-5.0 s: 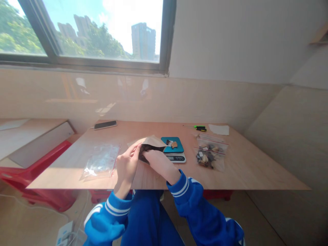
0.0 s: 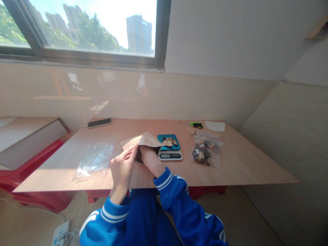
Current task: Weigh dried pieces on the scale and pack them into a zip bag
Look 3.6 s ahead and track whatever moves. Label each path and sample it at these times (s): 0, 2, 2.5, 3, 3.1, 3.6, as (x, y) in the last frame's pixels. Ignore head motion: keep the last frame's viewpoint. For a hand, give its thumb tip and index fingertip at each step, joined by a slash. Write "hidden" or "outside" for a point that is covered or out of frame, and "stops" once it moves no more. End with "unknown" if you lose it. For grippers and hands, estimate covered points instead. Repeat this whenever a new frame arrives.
left hand: (137, 149)/(136, 146) (137, 149)/(136, 148) (137, 152)/(134, 150) (135, 150)/(133, 150) (130, 154)/(130, 151) (125, 159)/(125, 147)

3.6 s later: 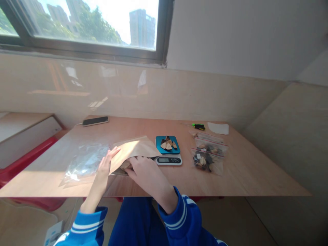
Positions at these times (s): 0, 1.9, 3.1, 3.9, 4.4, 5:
brown paper pouch with red label: (133, 152) (129, 131) (131, 135) (137, 155) (133, 156) (139, 152)
left hand: (119, 164)/(119, 150) (120, 148)/(111, 142) (129, 120)/(128, 118) (132, 167)/(134, 156) (128, 165)/(131, 154) (126, 153)/(131, 146)
right hand: (127, 169)/(129, 165) (207, 188)/(200, 185) (182, 192)/(174, 189) unknown

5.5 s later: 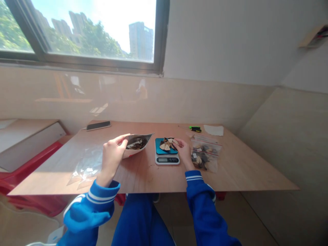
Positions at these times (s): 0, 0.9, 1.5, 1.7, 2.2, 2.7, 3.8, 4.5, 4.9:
brown paper pouch with red label: (135, 144) (133, 136) (129, 135) stops
clear zip bag with red seal: hidden hidden hidden hidden hidden hidden (137, 171) (143, 162) (146, 156)
single pale dried slice with dark rim: hidden (189, 168) (194, 174) (194, 174) (190, 163) (193, 170) stops
left hand: (126, 140)/(130, 135) (122, 118)/(119, 117) (108, 156)/(105, 149) (105, 167)/(105, 161) (94, 198)/(98, 192) unknown
right hand: (173, 141)/(174, 139) (191, 171)/(190, 167) (196, 176)/(194, 173) (194, 175)/(192, 171) (191, 163)/(190, 161) (186, 205)/(182, 195) (146, 176)/(142, 174) (163, 147)/(167, 141) (164, 147)/(165, 145)

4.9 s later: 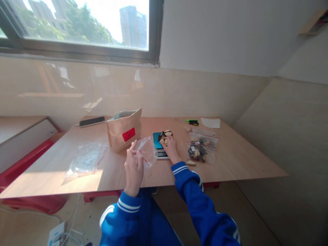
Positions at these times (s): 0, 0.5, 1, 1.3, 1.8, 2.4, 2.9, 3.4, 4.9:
bunch of dried slices: (165, 138) (165, 138) (159, 140) (146, 152) (144, 155) (142, 156) (141, 158) (142, 159) (146, 160)
small bunch of dark dried pieces: hidden hidden hidden hidden (160, 138) (162, 140) (165, 140) (184, 120) hidden
left hand: (139, 152)/(139, 154) (139, 153)/(140, 156) (144, 146)/(145, 149) (136, 148)/(137, 150) (132, 152)/(134, 155) (131, 153)/(132, 155) (128, 154)/(131, 155) (131, 153)/(133, 155) (130, 150)/(130, 152)
right hand: (162, 142)/(163, 139) (164, 143)/(164, 141) (153, 145)/(151, 140) (154, 135)/(151, 130) (159, 139)/(157, 135) (161, 141)/(158, 140) (162, 141)/(162, 140) (179, 118)/(180, 114) (172, 148)/(168, 141)

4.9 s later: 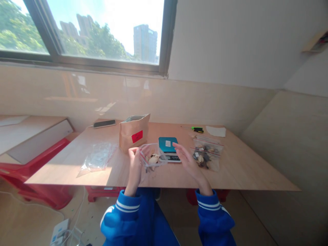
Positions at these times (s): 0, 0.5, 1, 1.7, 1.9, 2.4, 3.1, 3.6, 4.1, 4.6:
clear zip bag with red seal: (153, 157) (162, 163) (163, 173) (160, 177) (160, 179) (161, 175) (160, 172) (163, 173) (165, 172) (166, 169)
bunch of dried slices: (153, 160) (164, 166) (164, 174) (162, 181) (163, 183) (164, 179) (167, 175) (166, 176) (172, 174) (170, 173)
left hand: (140, 149)/(139, 151) (139, 153)/(156, 154) (146, 157)/(150, 162) (154, 165)/(147, 163) (157, 166)/(150, 163) (157, 166)/(155, 163) (142, 162)/(140, 163) (142, 160)/(141, 161) (144, 161)/(144, 162) (149, 163)/(149, 163)
right hand: (177, 150)/(173, 144) (177, 150)/(177, 154) (182, 160)/(180, 165) (159, 164)/(157, 161) (160, 163)/(158, 164) (161, 160)/(159, 162) (180, 160)/(176, 160) (181, 165)/(177, 163) (187, 163)/(184, 163) (185, 162)/(181, 157)

